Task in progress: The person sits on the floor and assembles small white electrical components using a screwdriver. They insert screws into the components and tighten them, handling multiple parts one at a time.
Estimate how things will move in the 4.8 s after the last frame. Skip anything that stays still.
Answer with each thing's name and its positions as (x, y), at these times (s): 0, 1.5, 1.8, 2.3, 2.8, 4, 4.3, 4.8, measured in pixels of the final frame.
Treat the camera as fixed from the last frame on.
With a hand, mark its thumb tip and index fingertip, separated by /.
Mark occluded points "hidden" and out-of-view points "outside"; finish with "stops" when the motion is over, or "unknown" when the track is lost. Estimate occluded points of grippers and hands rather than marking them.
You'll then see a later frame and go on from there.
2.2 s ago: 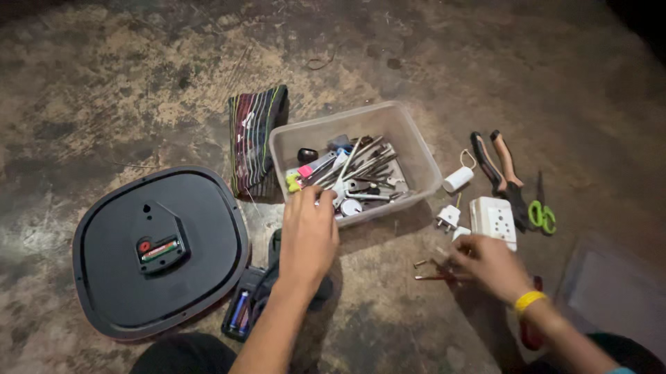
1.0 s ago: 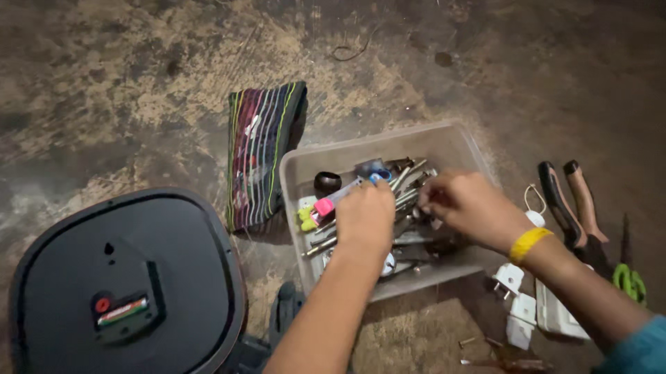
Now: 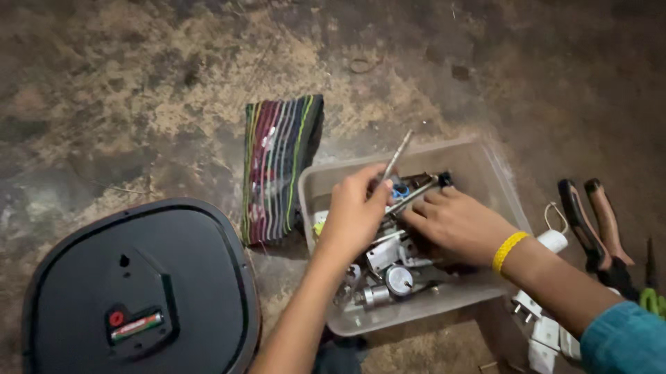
clear plastic tool box: (414, 237) (414, 237) (414, 237) (414, 237) (416, 193) (422, 185) stops
long metal rod: (391, 166) (389, 170) (384, 177) (404, 200) (401, 184) stops
white plug casing half: (541, 357) (541, 357) (541, 357) (541, 357) (541, 357) (547, 346) (540, 340) (468, 372)
left hand: (388, 181)/(391, 168) (386, 184)/(381, 178) (381, 192)/(376, 186) (383, 202)/(389, 188) (381, 256)/(401, 231) (478, 354)/(476, 337) (479, 357)/(474, 335) (467, 367)/(460, 359)
right hand: (433, 245)/(412, 218) (425, 291)/(379, 247) (413, 277)/(385, 236) (438, 273)/(423, 242) (468, 257)/(458, 232) (551, 366)/(548, 335) (564, 358)/(554, 330) (528, 364)/(526, 341)

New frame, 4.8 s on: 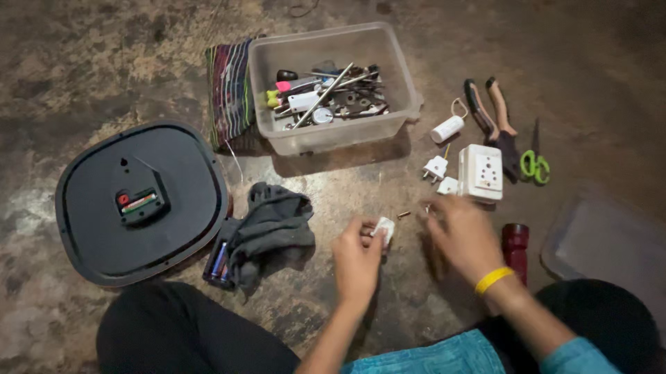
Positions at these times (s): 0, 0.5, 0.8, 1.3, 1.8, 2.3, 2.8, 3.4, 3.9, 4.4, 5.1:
dark grey cloth: (271, 231) (271, 231) (271, 231) (271, 231) (271, 231) (271, 231) (271, 231) (271, 231) (271, 231) (271, 231) (214, 134)
white plug casing half: (383, 230) (366, 231) (363, 225) (364, 226) (374, 226) (380, 228) (375, 223) (376, 232) (371, 224) stops
white plug casing half: (448, 186) (439, 197) (399, 220) (361, 253) (376, 253) stops
amber tester screwdriver: (437, 260) (437, 260) (432, 256) (421, 249) (408, 240) (438, 240) stops
brass plug pin: (404, 214) (404, 214) (403, 215) (400, 217) (391, 219) (382, 221) (372, 224) (368, 229) (359, 222) stops
left hand: (384, 229)/(380, 226) (365, 234)/(358, 232) (365, 241)/(355, 229) (364, 265)/(361, 240) (374, 245)/(369, 222) (375, 230)/(372, 219) (358, 231)/(354, 220) (358, 245)/(361, 233) (358, 248)/(361, 228) (332, 242)/(331, 206) (229, 159)/(197, 117)
right hand: (425, 217)/(425, 204) (448, 206)/(447, 188) (402, 231)/(398, 205) (412, 226)/(408, 213) (421, 231)/(428, 226) (391, 227)/(395, 223) (386, 224)/(383, 219) (381, 226)/(379, 219) (384, 229)/(384, 219) (388, 232)/(386, 221) (362, 219)/(357, 210)

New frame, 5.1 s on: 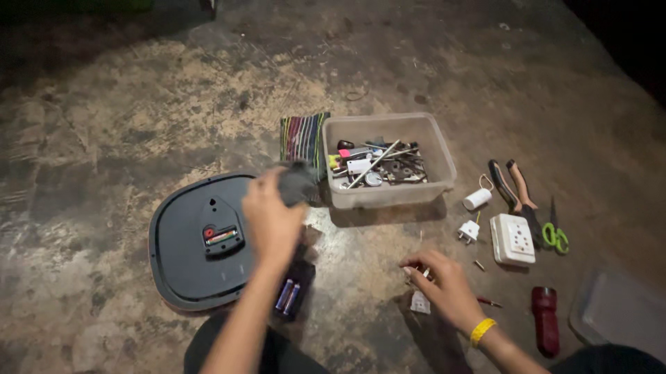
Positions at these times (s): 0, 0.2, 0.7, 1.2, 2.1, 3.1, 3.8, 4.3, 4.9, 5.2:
dark grey cloth: (296, 187) (252, 159) (257, 142) stops
white plug casing half: (419, 302) (419, 302) (419, 302) (419, 302) (419, 302) (419, 302) (419, 302) (419, 302) (456, 278) (461, 275)
brass plug pin: (408, 273) (408, 273) (408, 273) (414, 276) (426, 279) hidden hidden (420, 293) (430, 287) (424, 292)
brass plug pin: (479, 265) (479, 265) (479, 265) (476, 263) (472, 261) (434, 288) (429, 288) (430, 289) (432, 295) (432, 295)
left hand: (302, 208)/(283, 173) (263, 169)/(236, 150) (295, 168)/(268, 141) (405, 289)/(417, 259) (422, 284)/(416, 265) (417, 290)/(411, 287) (419, 303)/(409, 293) (415, 294)/(405, 290) (428, 290)/(423, 282) (420, 304)/(416, 294)
right hand: (410, 272)/(404, 263) (403, 255)/(397, 247) (414, 241)/(407, 234) (463, 273)/(456, 260) (475, 265)/(476, 258) (437, 292)/(433, 282) (434, 290)/(430, 279) (437, 287)/(433, 277) (459, 285)/(454, 283) (468, 277)/(471, 278)

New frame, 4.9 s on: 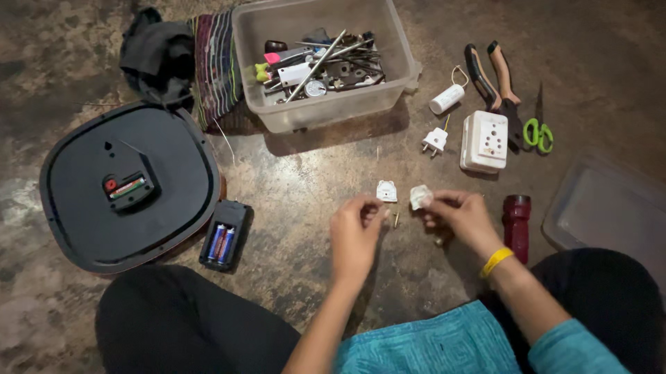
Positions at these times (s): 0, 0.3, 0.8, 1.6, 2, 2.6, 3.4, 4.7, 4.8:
white plug casing half: (386, 191) (386, 191) (383, 193) (381, 189) (381, 189) (381, 189) (368, 193) (361, 203) (361, 203)
white plug casing half: (420, 196) (427, 192) (433, 187) (498, 182) (445, 201) (467, 189) (428, 192) stops
amber tester screwdriver: (442, 196) (442, 196) (442, 196) (442, 196) (442, 196) (442, 196) (442, 196) (457, 199) (455, 200)
brass plug pin: (386, 212) (381, 218) (377, 217) (362, 211) (365, 211) (356, 199) (282, 188) (342, 205) (343, 207)
left hand: (386, 214)/(381, 207) (379, 230)/(375, 220) (376, 218)/(372, 208) (358, 209)/(358, 206) (365, 211)/(363, 207) (356, 201)/(357, 197) (283, 194)/(280, 186) (342, 211)/(340, 200) (343, 212)/(341, 201)
right hand: (426, 203)/(423, 201) (436, 193)/(440, 194) (388, 208)/(388, 187) (493, 184)/(491, 172) (442, 210)/(438, 196) (460, 195)/(466, 176) (384, 228)/(372, 206) (489, 213)/(489, 201) (482, 214)/(484, 203)

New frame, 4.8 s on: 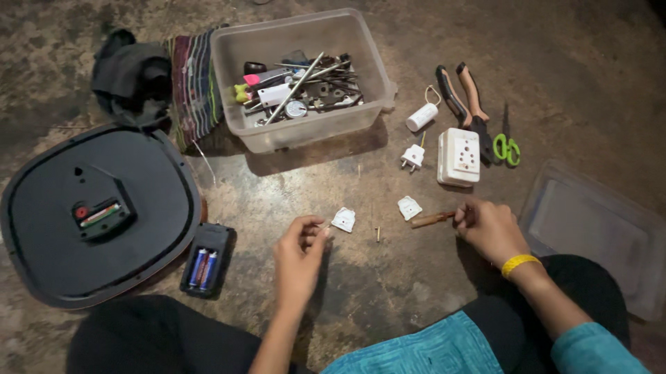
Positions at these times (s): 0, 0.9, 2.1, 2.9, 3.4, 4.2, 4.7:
white plug casing half: (343, 219) (343, 219) (343, 219) (343, 219) (343, 219) (343, 219) (346, 234)
brass plug pin: (325, 228) (339, 229) (350, 237) (368, 254) (379, 266) (364, 249) (350, 240)
left hand: (325, 232)/(323, 222) (334, 233)/(336, 230) (346, 241)/(344, 236) (335, 231)/(336, 223) (341, 245)/(339, 235) (358, 251)/(357, 245) (345, 241)/(343, 244)
right hand: (460, 229)/(461, 218) (440, 226)/(444, 219) (384, 232)/(390, 217) (367, 247)/(377, 242) (394, 240)/(400, 235) (366, 255)/(363, 243) (364, 243)/(356, 218)

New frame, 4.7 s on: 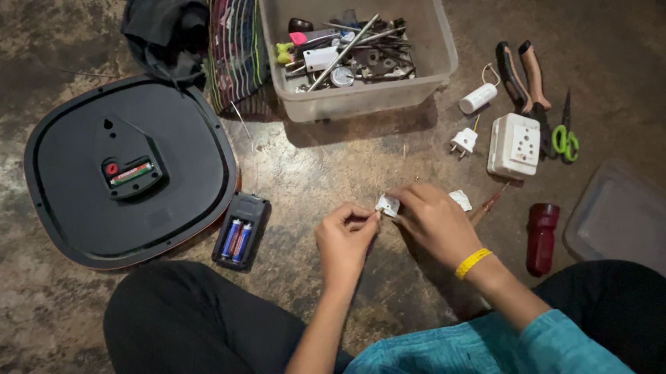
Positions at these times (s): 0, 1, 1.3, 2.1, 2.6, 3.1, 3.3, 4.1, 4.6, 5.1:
brass plug pin: (416, 217) (416, 217) (416, 217) (416, 217) (416, 217) (418, 218) (413, 220) (416, 212) (400, 216) (399, 217)
left hand: (376, 214)/(373, 217) (374, 209)/(371, 203) (375, 215)/(374, 207) (370, 214)/(372, 203) (378, 219)/(371, 200) (384, 223)/(382, 184) (384, 218)/(377, 183) (381, 227)/(372, 207) (382, 236)/(383, 215) (382, 239)/(386, 214)
right hand: (397, 218)/(391, 191) (392, 217)/(393, 193) (392, 217)/(394, 193) (392, 216)/(392, 191) (422, 206)/(427, 182) (419, 225)/(423, 209) (414, 218)/(420, 211) (421, 211)/(416, 197) (405, 215)/(413, 211) (405, 214)/(412, 212)

